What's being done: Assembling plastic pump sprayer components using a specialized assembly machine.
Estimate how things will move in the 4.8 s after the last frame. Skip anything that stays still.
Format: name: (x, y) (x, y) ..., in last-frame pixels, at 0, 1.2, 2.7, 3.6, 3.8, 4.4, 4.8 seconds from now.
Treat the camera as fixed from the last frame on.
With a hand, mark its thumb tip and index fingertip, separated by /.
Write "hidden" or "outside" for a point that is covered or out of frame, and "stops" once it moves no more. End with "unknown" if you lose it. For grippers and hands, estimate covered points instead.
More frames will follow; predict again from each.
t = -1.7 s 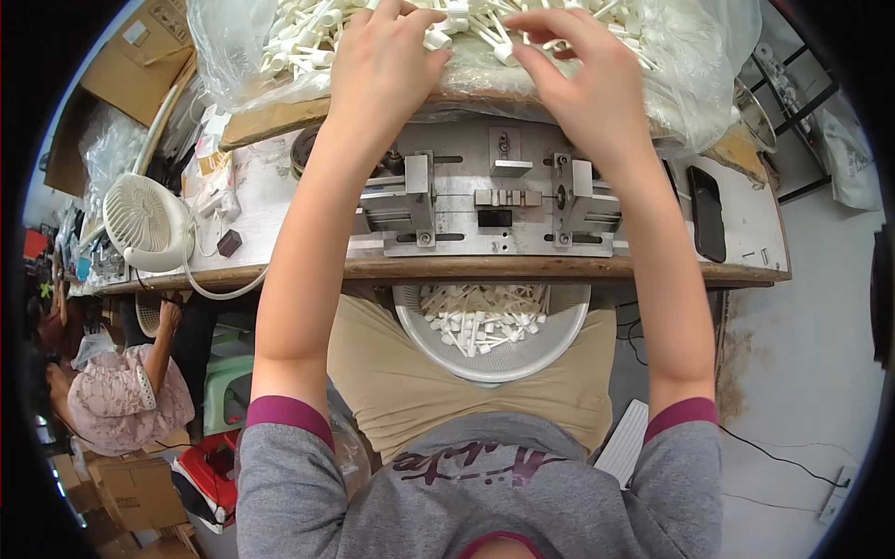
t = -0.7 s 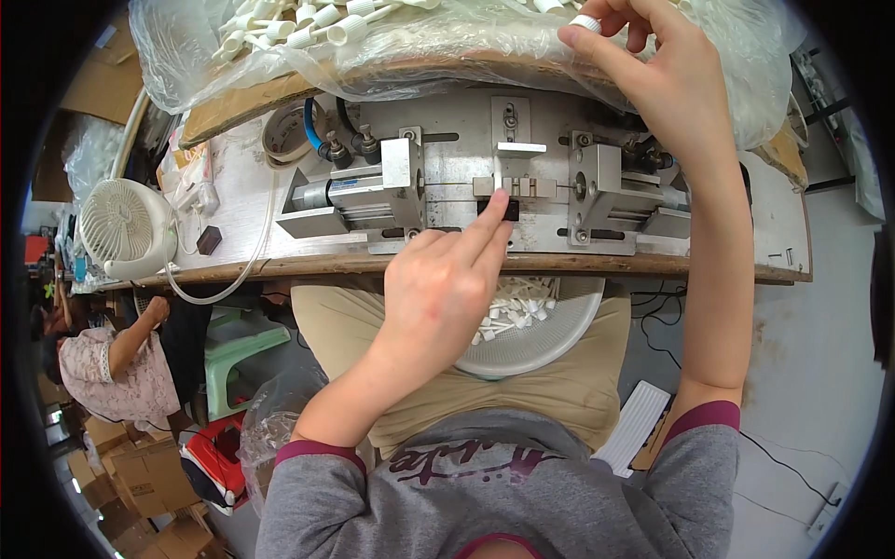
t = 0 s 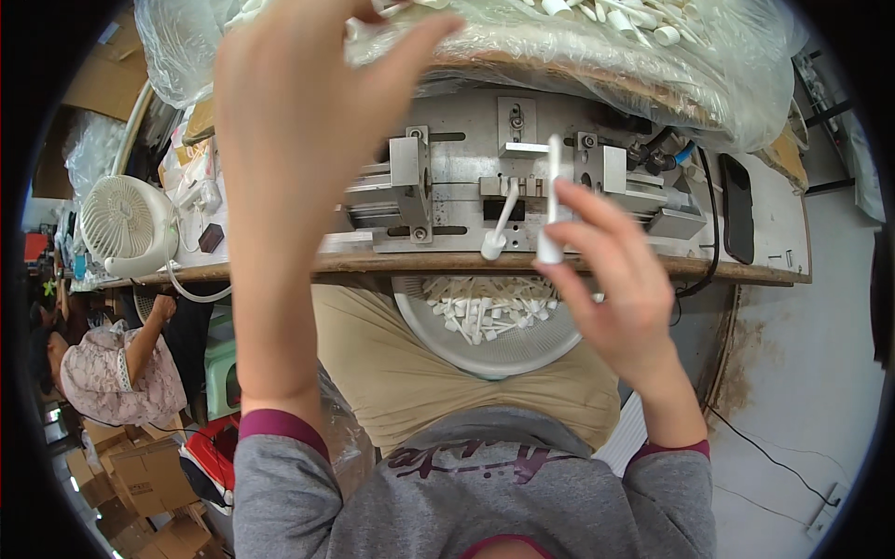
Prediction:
white plastic nozzle: hidden (543, 1) (501, 176) hidden hidden hidden hidden
white plastic nozzle: hidden hidden (369, 20) (499, 178) (499, 178) hidden hidden
white plastic nozzle: hidden hidden hidden hidden (509, 24) (497, 189) (498, 175)
left hand: (396, 31)/outside (500, 263)/(501, 233) (355, 50)/(354, 16) (494, 257)/(505, 229) (497, 260)/(508, 227) (367, 15)/outside (371, 19)/(360, 5)
right hand: (549, 259)/(557, 227) (535, 10)/outside (520, 257)/(511, 233) outside (508, 40)/(506, 20) (507, 266)/(509, 246) (495, 254)/(504, 232)

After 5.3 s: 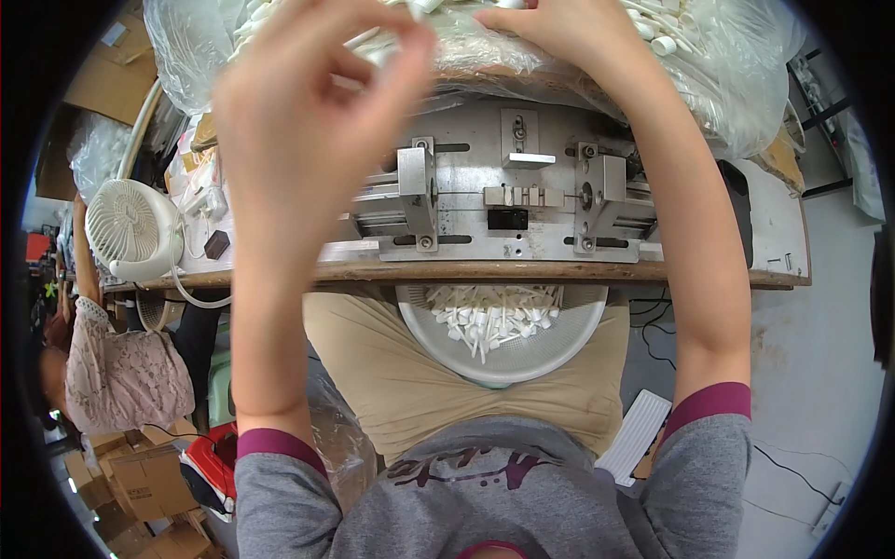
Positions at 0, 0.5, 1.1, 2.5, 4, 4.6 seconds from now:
white plastic nozzle: (420, 7) (505, 189) (500, 245) hidden hidden hidden
white plastic nozzle: hidden (530, 26) (533, 218) hidden hidden hidden
white plastic nozzle: hidden hidden hidden hidden (582, 236) (528, 267)
left hand: (431, 75)/(428, 44) (499, 265)/(510, 237) (361, 68)/(365, 38) (500, 268)/(506, 242) outside/(472, 15) (529, 198)/(478, 246)
right hand: (509, 9)/outside (517, 35)/(540, 35) (534, 262)/(535, 233) (570, 18)/(576, 27) (573, 244)/(575, 224) (538, 285)/(552, 278)

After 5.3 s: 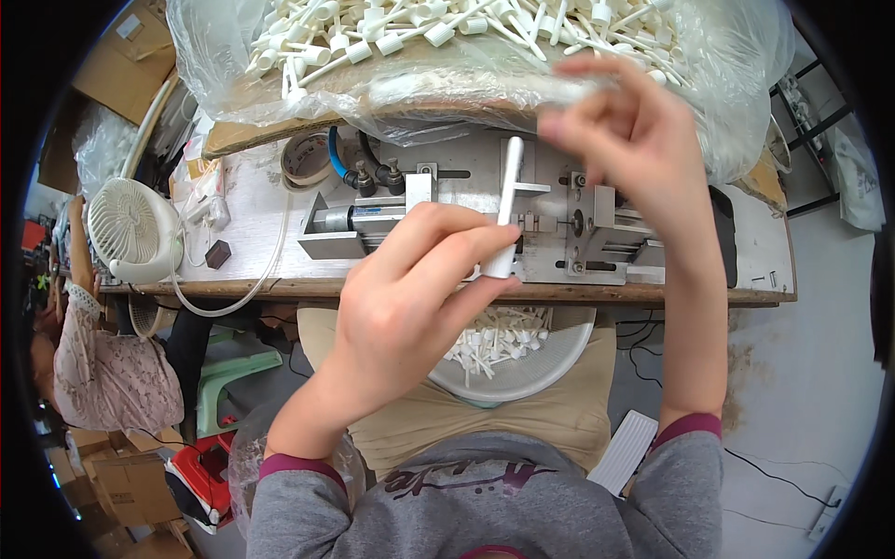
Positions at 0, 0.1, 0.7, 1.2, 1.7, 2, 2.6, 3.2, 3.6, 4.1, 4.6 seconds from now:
white plastic nozzle: (506, 210) (496, 228) (507, 212) (505, 249) hidden hidden hidden hidden hidden hidden hidden
white plastic nozzle: hidden hidden (592, 38) (556, 217) (505, 215) (506, 213) hidden hidden hidden hidden hidden
white plastic nozzle: hidden hidden hidden hidden hidden hidden (510, 228) (501, 212) hidden hidden hidden
white plastic nozzle: hidden hidden hidden hidden hidden hidden hidden (573, 154) (503, 219) (502, 235) hidden
white plastic nozzle: hidden hidden hidden hidden hidden hidden hidden hidden hidden (477, 107) (500, 217)
left hand: (496, 284)/(508, 237) (493, 288)/(499, 251) (501, 286)/(506, 263) (482, 162)/(482, 130) (456, 52)/(451, 38) (474, 37)/(461, 25) (503, 299)/(510, 269) (506, 256)/(513, 218) (483, 35)/(479, 22) (483, 153)/(482, 109) (501, 293)/(502, 267)
right hand: (553, 116)/(559, 80) (541, 47)/(552, 21) (553, 44)/(549, 28) (548, 266)/(556, 234) (509, 286)/(512, 263) (514, 287)/(512, 273) (511, 20)/(515, 6) (555, 194)/(565, 154) (515, 288)/(515, 272) (495, 268)/(510, 241) (444, 14)/outside

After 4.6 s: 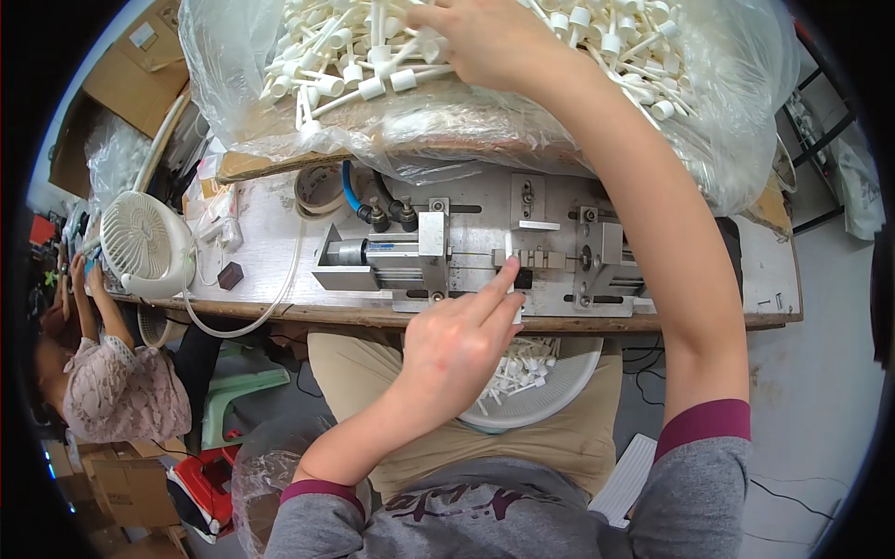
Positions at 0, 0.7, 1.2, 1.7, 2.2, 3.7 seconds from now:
white plastic nozzle: (509, 252) (513, 262) (514, 250) (514, 283) hidden hidden
white plastic nozzle: hidden (557, 65) (533, 113) (554, 283) (518, 247) hidden
left hand: (509, 326)/(510, 302) (506, 329)/(514, 302) (506, 322)/(513, 297) (509, 184)/(515, 152) (565, 107)/(535, 84) (413, 89)/(403, 65)
right hand: (454, 45)/(418, 15) (572, 81)/(575, 68) (537, 138)/(544, 116) (552, 324)/(555, 299) (523, 320)/(517, 302) (521, 330)/(529, 306)

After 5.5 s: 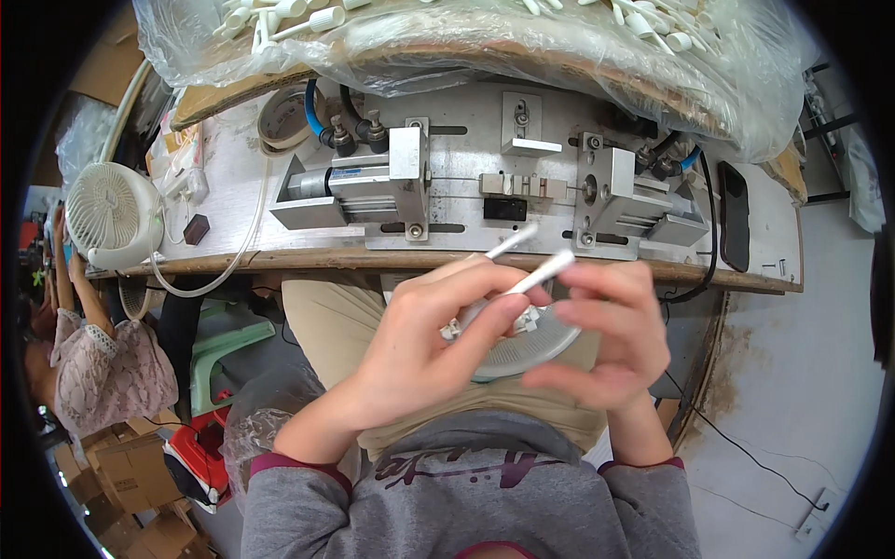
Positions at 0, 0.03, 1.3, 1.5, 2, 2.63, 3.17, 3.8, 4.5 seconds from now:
white plastic nozzle: (531, 279) (526, 289) (500, 324) (498, 331) hidden hidden hidden hidden hidden
white plastic nozzle: hidden hidden hidden hidden hidden (524, 238) (508, 175) (503, 211) hidden
white plastic nozzle: hidden hidden hidden hidden outside (441, 186) (447, 186) (500, 250) (512, 209)
left hand: (518, 308)/(532, 295) (514, 309)/(525, 298) (463, 99)/(517, 55) outside outside (438, 206)/(471, 192) (436, 279)/(419, 166) (468, 337)/(482, 297) (487, 305)/(502, 265)
right hand: (522, 352)/(547, 307) (526, 344)/(554, 300) (547, 334)/(555, 331) (518, 340)/(532, 333) (513, 339)/(522, 324) (528, 293)/(531, 263) (517, 257)/(517, 243) (536, 221)/(508, 203) (510, 144)/(528, 160)

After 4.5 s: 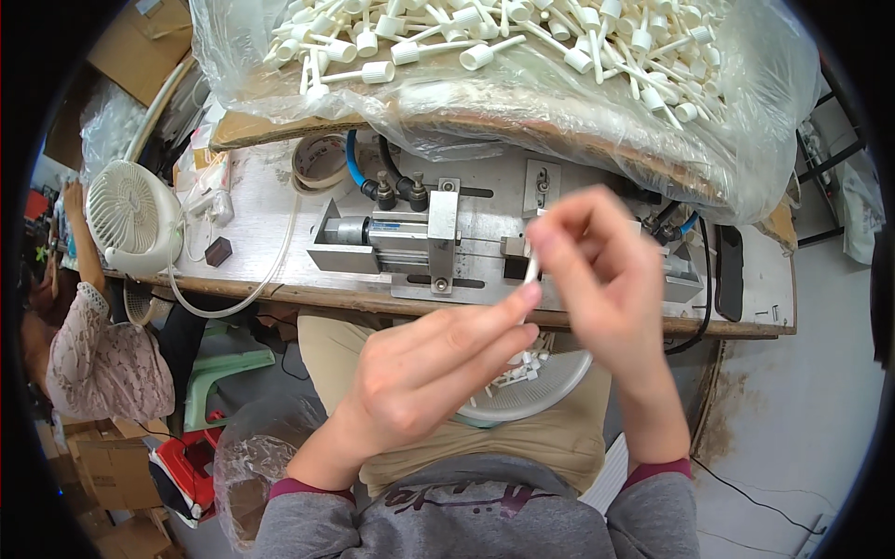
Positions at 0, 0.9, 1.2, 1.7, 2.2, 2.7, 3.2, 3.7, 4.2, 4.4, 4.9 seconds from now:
white plastic nozzle: (531, 273) (531, 238) (528, 277) hidden hidden hidden hidden hidden hidden hidden hidden
white plastic nozzle: hidden (536, 115) (564, 269) (525, 236) (521, 293) hidden hidden hidden hidden hidden hidden
white plastic nozzle: hidden hidden hidden hidden (535, 187) (517, 238) (522, 235) hidden hidden hidden hidden
white plastic nozzle: hidden hidden hidden hidden hidden (567, 84) (582, 212) (525, 240) (524, 259) (535, 263) hidden
white plastic nozzle: hidden hidden hidden hidden hidden hidden hidden hidden (438, 47) (464, 106) (526, 249)
left hand: (502, 355)/(520, 321) (512, 314)/(522, 284) (492, 185)/(483, 145) (461, 39)/(442, 20) (532, 257)/(561, 201) (506, 314)/(518, 288) (506, 312)/(517, 287) (459, 232)/(452, 212) (445, 62)/(425, 45) (472, 164)/(462, 113) (510, 320)/(523, 293)
right hand: (535, 217)/(549, 231) (521, 141)/(521, 117) (558, 318)/(558, 282) (527, 309)/(529, 295) (567, 190)/(584, 160) (570, 89)/(561, 77) (568, 272)/(586, 233) (515, 319)/(521, 292) (517, 303)/(526, 270) (557, 84)/(568, 71) (538, 39)/(563, 32)

